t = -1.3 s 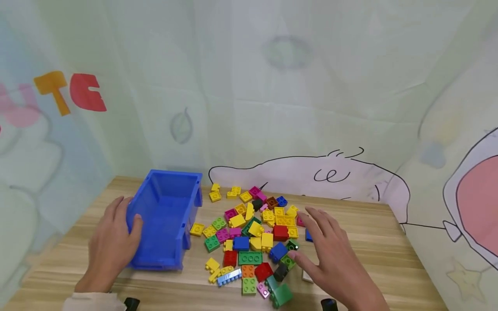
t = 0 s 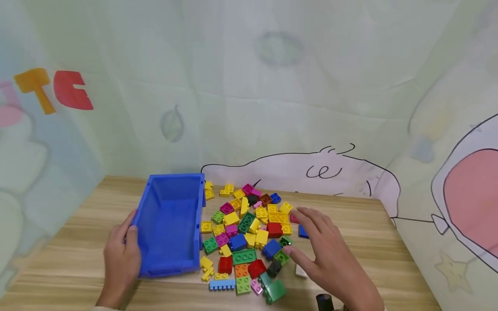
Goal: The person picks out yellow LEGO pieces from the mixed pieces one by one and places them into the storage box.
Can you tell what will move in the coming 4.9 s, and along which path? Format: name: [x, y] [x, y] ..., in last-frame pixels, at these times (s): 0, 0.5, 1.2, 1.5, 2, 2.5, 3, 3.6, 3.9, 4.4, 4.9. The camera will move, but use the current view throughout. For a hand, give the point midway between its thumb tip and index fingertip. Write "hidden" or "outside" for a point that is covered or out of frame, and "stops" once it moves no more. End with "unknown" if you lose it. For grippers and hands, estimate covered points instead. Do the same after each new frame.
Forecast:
blue plastic storage box: [170, 225] [170, 235] [171, 239] [171, 239] [170, 240] [171, 240] [171, 243] [172, 242] [170, 242] stops
flat square yellow brick: [209, 194] [209, 194] [209, 194] [209, 194] [209, 194] [209, 194] [208, 189] [207, 184] [206, 181] [160, 201] [159, 213]
left hand: [127, 215] [126, 228] [125, 234] stops
right hand: [277, 229] [277, 228] [265, 231] [241, 233] [209, 202] [197, 188] [194, 192] [196, 194] [196, 182] [149, 204] [153, 214]

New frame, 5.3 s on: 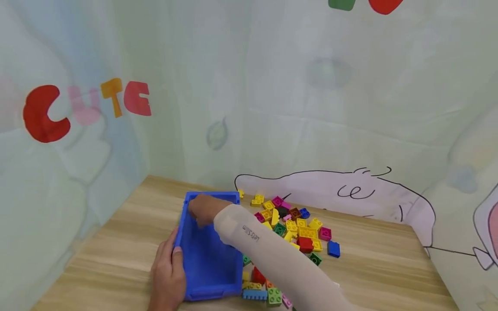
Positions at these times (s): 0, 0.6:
flat square yellow brick: [201, 221] [203, 232]
right hand: [190, 222] [193, 206]

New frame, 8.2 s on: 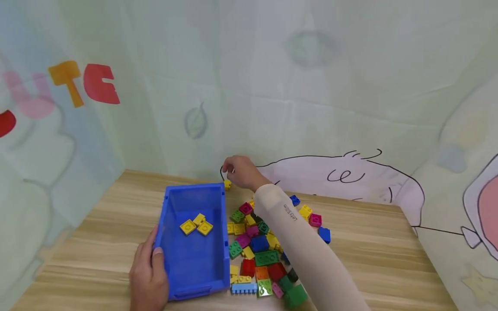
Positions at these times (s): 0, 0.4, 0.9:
right hand: [216, 174] [212, 183] [217, 191]

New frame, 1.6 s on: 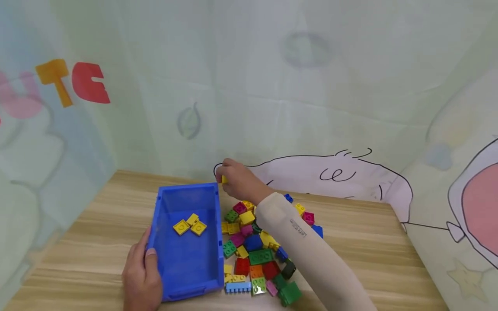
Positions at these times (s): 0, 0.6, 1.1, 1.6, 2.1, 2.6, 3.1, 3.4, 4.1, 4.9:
small yellow brick: [224, 179] [216, 208] [208, 239] [204, 237] stops
small yellow brick: [228, 269] [228, 269] [228, 269] [228, 269] [230, 264] [231, 260] [232, 256] [237, 234] [197, 253] [197, 269]
right hand: [211, 186] [192, 224] [198, 225] [221, 237] [213, 254] [213, 264] [220, 257] [221, 236] [188, 251] [221, 248]

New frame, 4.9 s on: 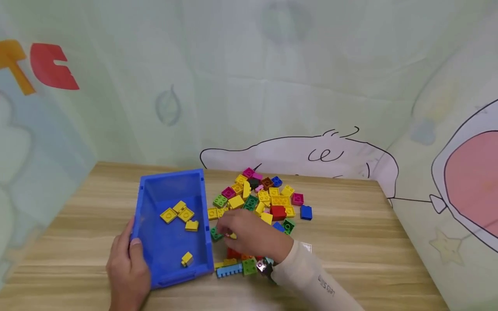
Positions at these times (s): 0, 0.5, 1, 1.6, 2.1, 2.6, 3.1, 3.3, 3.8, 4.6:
small yellow brick: [219, 264] hidden hidden [219, 266] [211, 252] [190, 243] stops
small yellow brick: [230, 262] [230, 262] [230, 262] [230, 262] [230, 262] [230, 262] [230, 262] [227, 264] [220, 271] [208, 281]
right hand: [209, 237] [207, 262] [205, 267] [208, 267] [200, 256] [184, 243] [201, 239] [216, 254] [217, 261] [195, 280]

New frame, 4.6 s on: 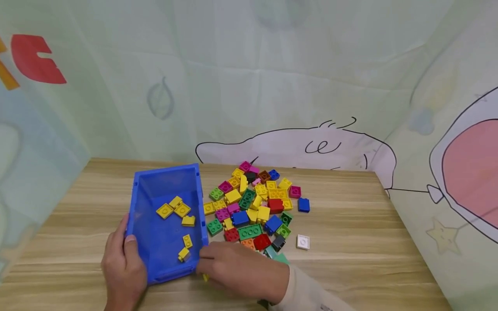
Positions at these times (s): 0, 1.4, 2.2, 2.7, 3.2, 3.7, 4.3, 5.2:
small yellow brick: [205, 276] [195, 239] stops
small yellow brick: [228, 224] [228, 224] hidden hidden [219, 210] [186, 236] [188, 246] [186, 254]
right hand: [193, 276] [214, 210] [211, 222] [211, 225] [204, 215] [174, 236] [176, 237] [194, 201]

